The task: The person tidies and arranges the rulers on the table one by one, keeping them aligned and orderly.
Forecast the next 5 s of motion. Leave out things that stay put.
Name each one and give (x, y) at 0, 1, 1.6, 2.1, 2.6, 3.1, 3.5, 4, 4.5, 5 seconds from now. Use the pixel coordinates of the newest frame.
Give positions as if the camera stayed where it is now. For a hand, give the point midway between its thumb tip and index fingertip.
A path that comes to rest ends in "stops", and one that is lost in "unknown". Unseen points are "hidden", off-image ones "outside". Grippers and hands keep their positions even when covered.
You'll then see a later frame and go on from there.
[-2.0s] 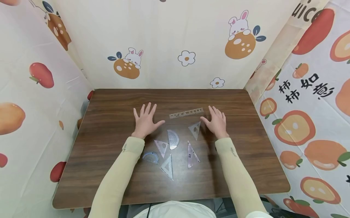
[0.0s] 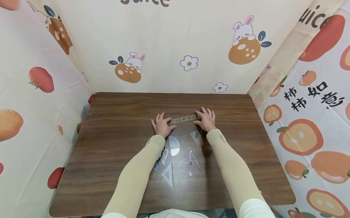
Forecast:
clear straight stencil ruler: (184, 119) (184, 122) (184, 116) (182, 117) (180, 119) (180, 120) (179, 122) (177, 122) (176, 119) (173, 115)
right hand: (195, 117) (195, 121) (197, 115) (195, 115) (193, 116) (191, 118) (189, 117) (187, 117) (186, 108) (180, 107)

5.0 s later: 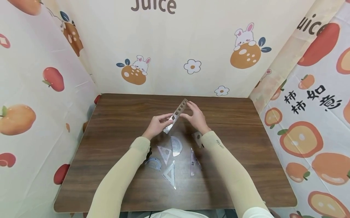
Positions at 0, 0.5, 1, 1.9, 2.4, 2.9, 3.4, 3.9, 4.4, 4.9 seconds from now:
clear straight stencil ruler: (176, 116) (173, 113) (168, 113) (146, 118) (131, 123) (120, 129) (117, 133) (118, 134) (116, 135) (114, 135)
left hand: (173, 118) (171, 116) (166, 114) (143, 121) (127, 126) (117, 132) (114, 135) (114, 138) (110, 140) (108, 141)
right hand: (184, 108) (177, 112) (169, 117) (147, 124) (131, 129) (121, 135) (118, 138) (118, 142) unknown

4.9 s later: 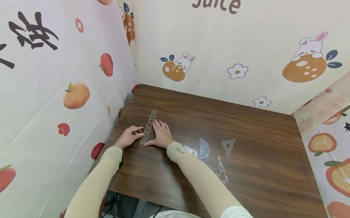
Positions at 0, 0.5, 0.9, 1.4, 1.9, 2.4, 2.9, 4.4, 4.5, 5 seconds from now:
left hand: (142, 131) (144, 132) (148, 128) (157, 128) (171, 130) (192, 134) (202, 141) (205, 144) stops

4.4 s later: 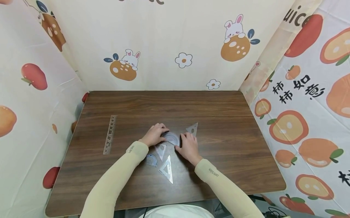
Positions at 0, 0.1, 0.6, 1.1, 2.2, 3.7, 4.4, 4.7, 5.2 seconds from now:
pale purple protractor: (172, 139) (172, 139) (171, 138) (169, 135) (136, 132) (118, 147) stops
left hand: (168, 136) (168, 137) (169, 138) (167, 135) (133, 134) (116, 149) unknown
right hand: (178, 141) (178, 141) (176, 140) (174, 137) (141, 134) (125, 148) stops

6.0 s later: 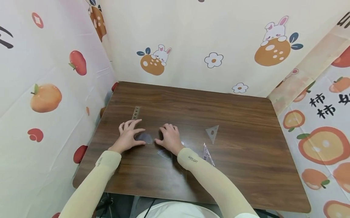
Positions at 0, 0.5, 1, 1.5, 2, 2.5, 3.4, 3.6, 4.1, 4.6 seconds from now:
blue protractor: (165, 154) (165, 154) (165, 154) (165, 154) (165, 154) (167, 155) (166, 144) (165, 143) stops
left hand: (144, 138) (156, 137) (166, 139) (168, 147) (165, 153) (164, 155) (162, 145) stops
right hand: (157, 135) (171, 135) (182, 138) (180, 145) (172, 154) (169, 157) (168, 145) (167, 144) stops

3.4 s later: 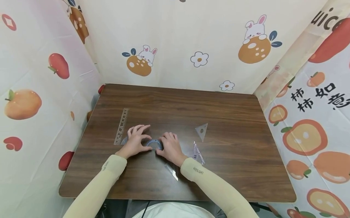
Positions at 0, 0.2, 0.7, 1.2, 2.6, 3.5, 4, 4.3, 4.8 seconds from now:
pale purple isosceles set square: hidden hidden hidden hidden (170, 145) (174, 144) (181, 141) stops
left hand: (151, 146) (150, 145) (150, 144) (149, 144) (162, 142) (172, 144) (177, 142) stops
right hand: (157, 146) (156, 144) (155, 143) (155, 143) (170, 144) (176, 145) (186, 143) stops

